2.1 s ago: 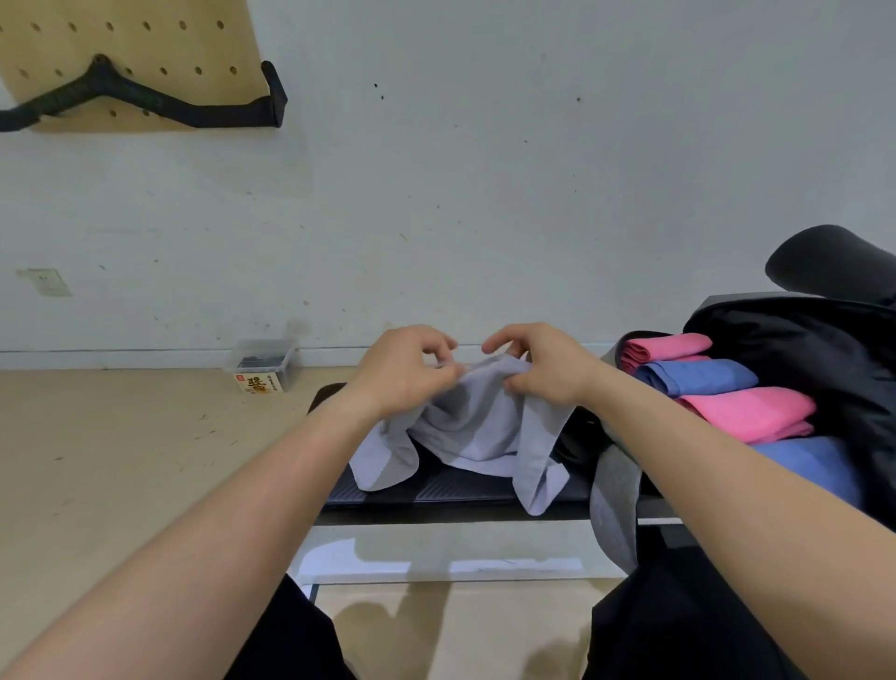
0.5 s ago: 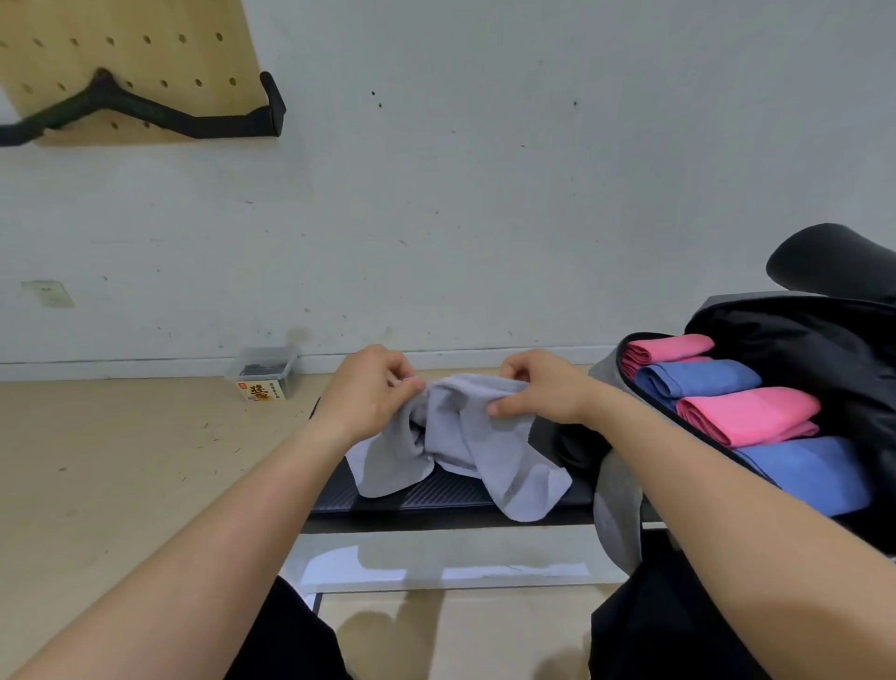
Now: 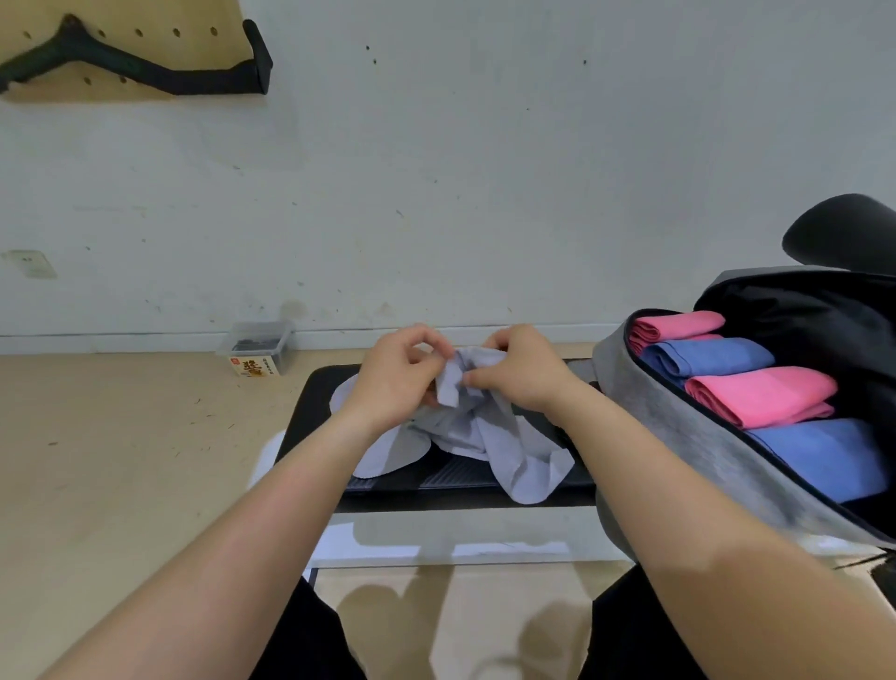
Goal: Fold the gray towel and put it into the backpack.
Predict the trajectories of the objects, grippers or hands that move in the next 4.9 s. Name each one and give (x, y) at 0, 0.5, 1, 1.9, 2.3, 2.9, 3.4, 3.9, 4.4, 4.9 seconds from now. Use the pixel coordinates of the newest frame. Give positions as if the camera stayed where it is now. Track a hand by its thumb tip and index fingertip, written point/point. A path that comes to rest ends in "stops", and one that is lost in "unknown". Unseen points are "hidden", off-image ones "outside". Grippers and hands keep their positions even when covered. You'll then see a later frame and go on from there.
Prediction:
gray towel: (469, 423) (457, 414) (451, 411) (453, 416) (458, 404) (498, 377) (479, 373) (492, 372) (458, 302) (431, 322)
left hand: (429, 358)/(446, 357) (444, 367)/(445, 345) (437, 360)/(436, 354) (429, 346)/(436, 348) (461, 338)/(455, 335) (393, 326)/(396, 320) (313, 368)/(312, 362) (365, 362)/(353, 359) (298, 216)/(315, 236) (282, 194)/(297, 210)
right hand: (468, 378)/(490, 374) (462, 352)/(445, 354) (456, 344)/(449, 345) (454, 359)/(447, 356) (470, 324)/(462, 326) (528, 178)/(519, 185) (570, 205)/(557, 213) (597, 216)/(580, 222) (616, 170)/(601, 179) (614, 179)/(598, 191)

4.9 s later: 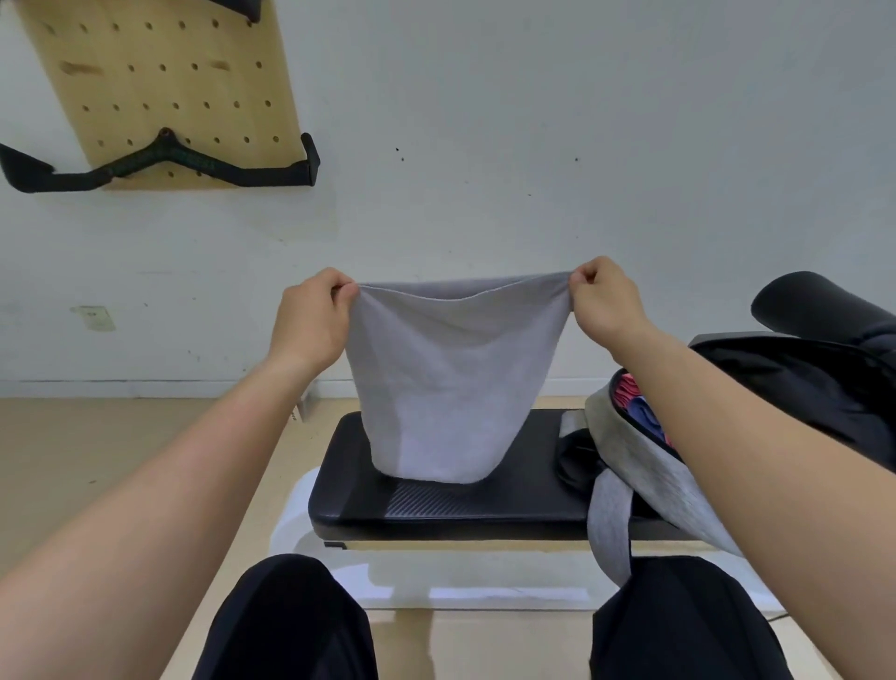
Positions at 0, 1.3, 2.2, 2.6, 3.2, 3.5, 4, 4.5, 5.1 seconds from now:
gray towel: (448, 376) (465, 433) (463, 451) (462, 456) (442, 464) (455, 452) (439, 376) (462, 419) (467, 443)
left hand: (343, 282)/(352, 292) (383, 340)/(387, 348) (379, 463)/(380, 451) (386, 484)/(368, 460) (380, 468)/(374, 460) (382, 459)/(375, 443) (399, 287)/(392, 287) (409, 312)/(404, 314) (439, 362)/(432, 367)
right hand: (585, 273)/(574, 280) (534, 342)/(529, 345) (540, 455)/(541, 442) (543, 468)/(537, 462) (390, 427)/(381, 422) (418, 399)/(409, 405) (493, 288)/(485, 298) (501, 308)/(488, 322) (495, 355)/(494, 360)

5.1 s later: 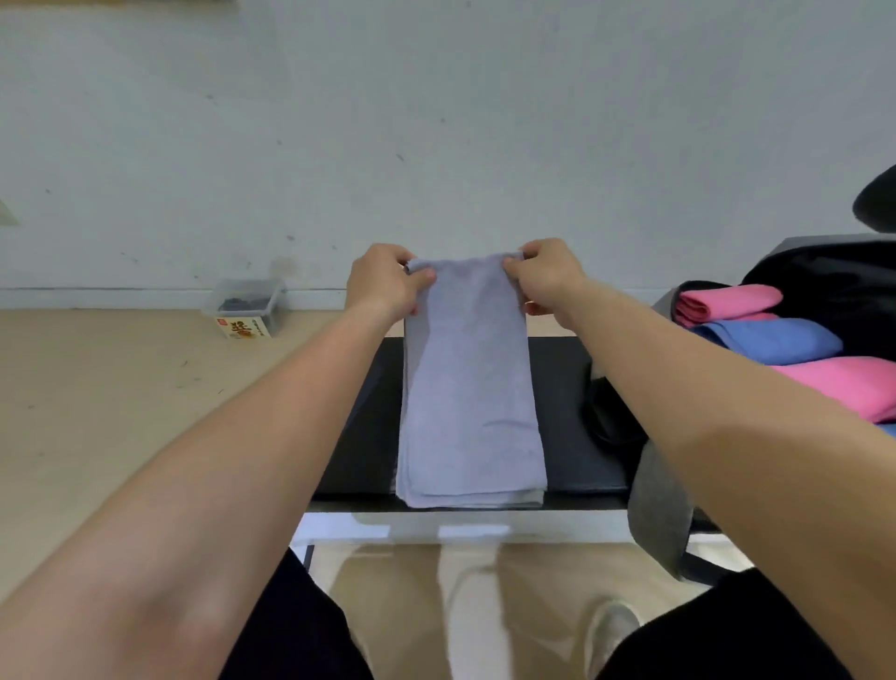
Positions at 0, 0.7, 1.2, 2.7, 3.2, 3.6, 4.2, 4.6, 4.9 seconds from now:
gray towel: (469, 386) (467, 409) (468, 412) (472, 416) (456, 395) (454, 389) (456, 411) (456, 419) (458, 419)
left hand: (430, 274)/(420, 281) (421, 394)/(413, 394) (420, 437)/(425, 428) (435, 398)/(421, 342) (418, 376)/(406, 348) (408, 340)/(408, 337) (403, 407)/(412, 399) (407, 448)/(409, 441) (442, 363)/(434, 378)
right hand: (511, 264)/(509, 272) (525, 396)/(522, 393) (521, 434)/(513, 418) (502, 391)/(493, 339) (492, 368)/(494, 346) (499, 354)/(496, 341) (517, 406)/(510, 391) (490, 397)/(526, 428) (463, 411)/(500, 409)

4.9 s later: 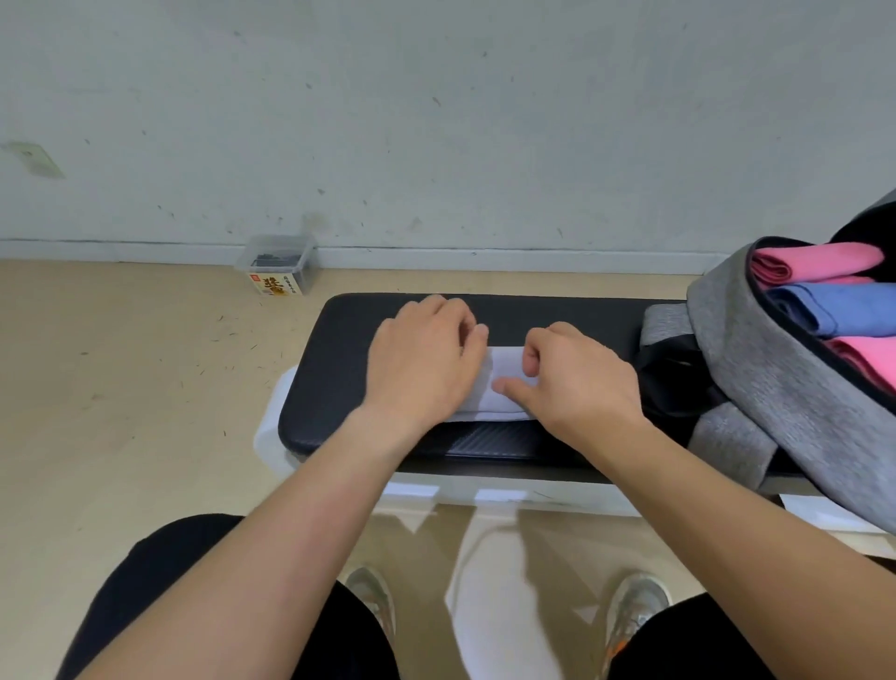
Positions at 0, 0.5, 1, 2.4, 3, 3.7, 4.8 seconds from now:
gray towel: (490, 381) (492, 384) (483, 387) outside (815, 360) (840, 364) (820, 364)
gray and black backpack: (812, 372) (812, 372) (812, 372) (812, 372) (871, 377) outside outside
left hand: (475, 320)/(465, 337) (475, 341)/(480, 336) (476, 357)/(472, 342) outside/(848, 216) (726, 309)/(766, 325) (748, 304)/(784, 307) (825, 363)/(795, 354)
right hand: (496, 373)/(537, 373) (507, 339)/(500, 331) (501, 356)/(507, 349) outside (802, 332)/(795, 313) (873, 373)/(855, 366) (811, 376)/(827, 314)

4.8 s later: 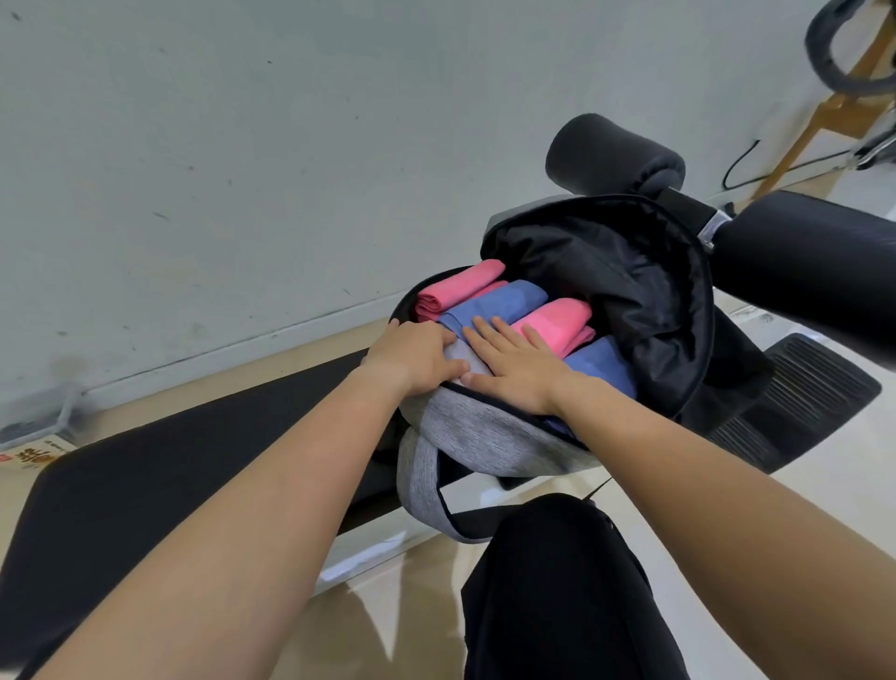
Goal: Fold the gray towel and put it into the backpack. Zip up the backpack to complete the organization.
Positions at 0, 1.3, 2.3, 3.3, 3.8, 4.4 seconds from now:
gray towel: (466, 362) (488, 390) hidden hidden hidden hidden
gray and black backpack: (567, 344) (540, 357) (546, 349) (534, 353) (539, 355) (546, 359)
left hand: (467, 361)/(451, 360) (582, 264)/(576, 240) (539, 383)/(545, 360) (690, 442)/(674, 428) (674, 432)/(670, 429) (567, 428)/(558, 430)
right hand: (462, 373)/(466, 323) (664, 256)/(682, 239) (676, 402)/(638, 372) (697, 449)/(689, 413) (674, 461)/(687, 410) (670, 436)/(664, 421)

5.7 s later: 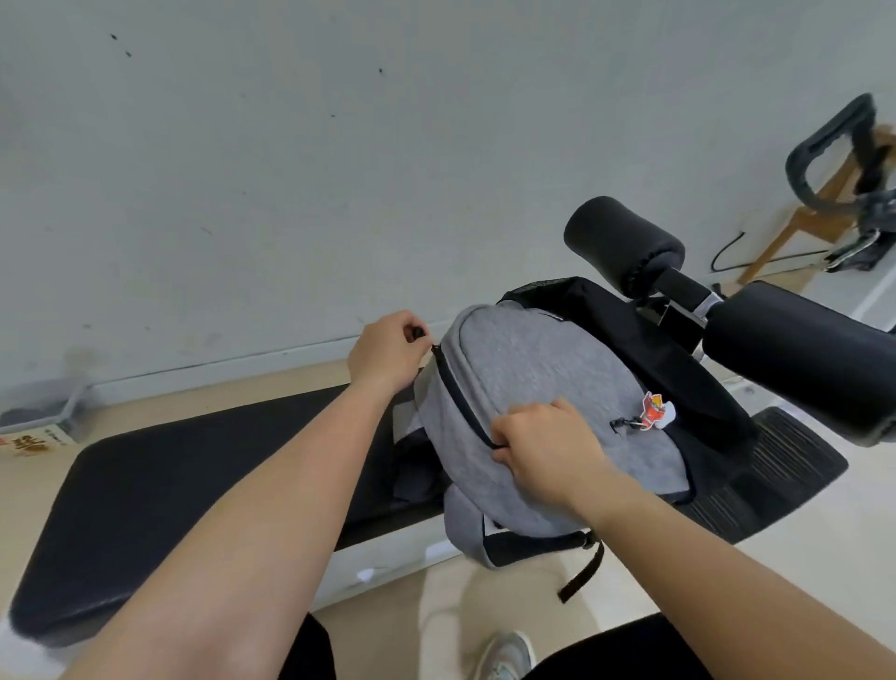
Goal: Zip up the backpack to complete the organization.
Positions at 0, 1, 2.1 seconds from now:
gray and black backpack: (567, 404) (564, 406) (546, 395)
left hand: (430, 334)/(432, 337) (430, 324)/(430, 322) (433, 312)/(427, 306)
right hand: (496, 445)/(510, 452) (435, 344)/(449, 342) (434, 347)/(444, 354)

